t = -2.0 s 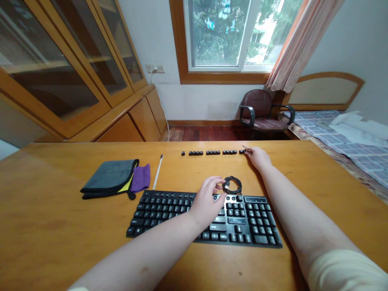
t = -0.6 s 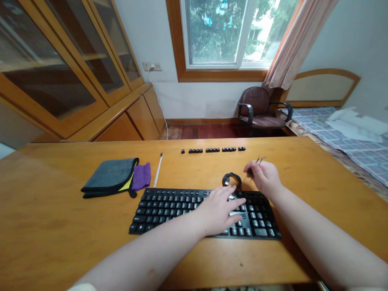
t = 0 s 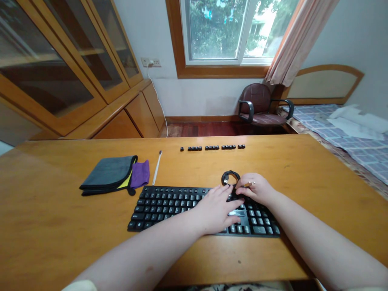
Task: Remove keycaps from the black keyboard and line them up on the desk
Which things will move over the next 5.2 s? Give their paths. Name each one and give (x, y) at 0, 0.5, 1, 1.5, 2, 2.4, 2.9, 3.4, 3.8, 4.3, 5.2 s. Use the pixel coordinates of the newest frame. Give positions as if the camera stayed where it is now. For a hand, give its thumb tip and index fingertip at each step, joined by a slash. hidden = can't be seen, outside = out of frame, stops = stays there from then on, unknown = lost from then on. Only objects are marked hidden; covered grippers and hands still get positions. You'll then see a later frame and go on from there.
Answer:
wire keycap puller with black handle: (247, 186) (246, 182) (253, 183) (246, 184) (246, 186) (246, 191) (247, 187) (249, 178) (242, 184) (257, 146) (253, 142)
black keycap: (238, 192) (238, 193) (232, 191) (228, 188) (227, 188) (227, 190) (228, 189) (228, 189) (228, 190) (251, 149) (247, 146)
left hand: (241, 222)/(244, 202) (240, 222)/(244, 201) (235, 202)/(233, 185) (230, 193)/(229, 187) (230, 193)/(227, 185) (231, 194)/(228, 188) (230, 193)/(231, 188) (228, 192)/(229, 190) (228, 194)/(230, 185) (226, 191)/(229, 183) (223, 189)/(229, 184)
right hand: (236, 190)/(236, 193) (237, 182)/(236, 187) (244, 180)/(239, 185) (237, 184)/(232, 185) (234, 188)/(230, 185) (234, 191)/(229, 188) (235, 187)/(232, 185) (247, 172)/(237, 178) (229, 191)/(225, 187) (253, 149)/(253, 150) (248, 143)/(249, 144)

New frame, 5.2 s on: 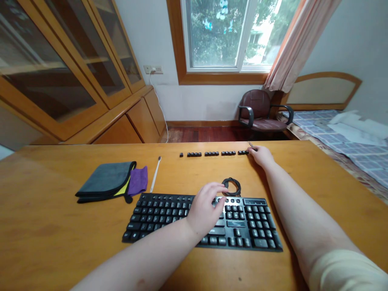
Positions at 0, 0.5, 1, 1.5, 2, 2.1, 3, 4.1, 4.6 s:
wire keycap puller with black handle: (253, 148) (249, 150) (249, 149) (249, 149) (244, 151) (244, 151) (255, 150) (252, 150) (260, 147)
left hand: (223, 198)/(228, 193) (222, 198)/(228, 192) (222, 198)/(228, 192) (222, 198)/(228, 193) (222, 198)/(228, 193) (222, 198)/(228, 193) (222, 198)/(228, 193) (222, 198)/(228, 193) (233, 214)/(236, 213)
right hand: (248, 149)/(249, 150) (245, 151)/(245, 151) (245, 151)/(245, 152) (245, 151)/(245, 152) (240, 153)/(241, 152) (240, 153)/(240, 152) (250, 152)/(250, 150) (248, 152)/(248, 151) (251, 148)/(247, 152)

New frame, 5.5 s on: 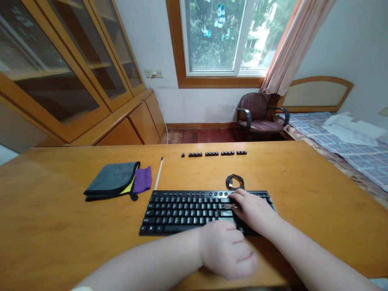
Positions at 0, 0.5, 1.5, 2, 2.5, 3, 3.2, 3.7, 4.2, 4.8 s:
black wired keyboard: (213, 213) (271, 197) (276, 195) stops
wire keycap puller with black handle: (232, 207) (288, 184) (222, 179) (223, 186) (229, 175) (231, 172) (231, 172) (230, 174) (231, 177) (230, 173)
black keycap: hidden hidden hidden hidden (218, 188) (217, 180) stops
left hand: (251, 258)/(249, 257) (225, 198)/(227, 191) (224, 197)/(222, 185) (224, 199)/(226, 184) (225, 200)/(224, 184) (217, 185)/(217, 180) (217, 184)/(216, 178) (217, 184)/(216, 179) (217, 184)/(217, 180) (216, 183)/(218, 176)
right hand: (236, 206)/(230, 198) (287, 187)/(282, 185) (217, 180)/(218, 186) (215, 189)/(215, 190) (221, 175)/(218, 183) (225, 171)/(218, 176) (224, 172)/(218, 177) (221, 174)/(216, 177) (221, 177)/(216, 179) (222, 172)/(218, 176)

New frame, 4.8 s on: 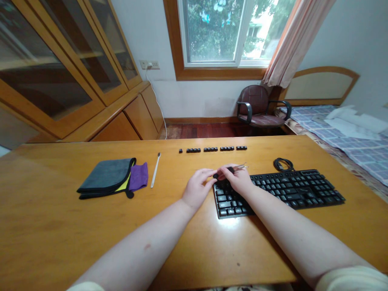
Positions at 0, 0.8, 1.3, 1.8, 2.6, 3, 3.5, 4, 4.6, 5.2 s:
black keycap: (215, 175) (218, 173) (176, 156) (174, 157) (179, 154) stops
left hand: (215, 180)/(217, 173) (211, 180)/(215, 172) (180, 158)/(179, 156) (178, 158)/(176, 156) (182, 157)/(178, 156) stops

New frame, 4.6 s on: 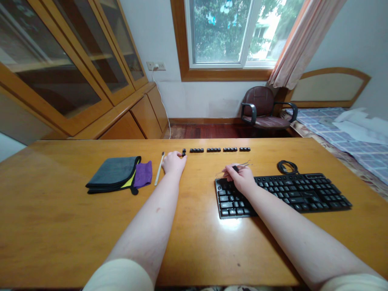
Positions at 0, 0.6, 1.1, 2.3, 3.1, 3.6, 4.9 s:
wire keycap puller with black handle: (235, 169) (235, 169) (235, 168) (233, 172) (228, 178) (236, 168) (234, 169)
black keycap: (225, 187) (225, 187) (225, 187) (225, 187) (225, 186) (225, 185) (219, 167)
left hand: (186, 157)/(181, 156) (185, 156)/(181, 156) (185, 156)/(181, 156) (183, 152)/(180, 150) (220, 185)/(221, 183) (220, 186)/(223, 178) (221, 172)/(219, 165)
right hand: (227, 166)/(223, 173) (226, 166)/(222, 173) (227, 166)/(223, 173) (225, 169)/(225, 175) (218, 183)/(220, 184) (226, 166)/(227, 175) (222, 169)/(220, 167)

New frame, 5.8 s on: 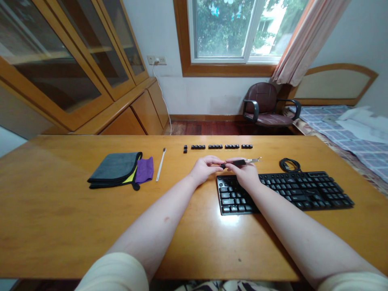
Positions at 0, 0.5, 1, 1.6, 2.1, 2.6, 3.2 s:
black keycap: (222, 166) (224, 167) (221, 166) (190, 152) stops
left hand: (224, 170)/(224, 164) (223, 170)/(228, 164) (219, 168)/(220, 164) (192, 155)/(190, 151) (190, 154)/(189, 151) (190, 151)/(190, 150) (188, 152)/(188, 148)
right hand: (226, 164)/(225, 164) (229, 160)/(228, 163) (235, 156)/(231, 159) stops

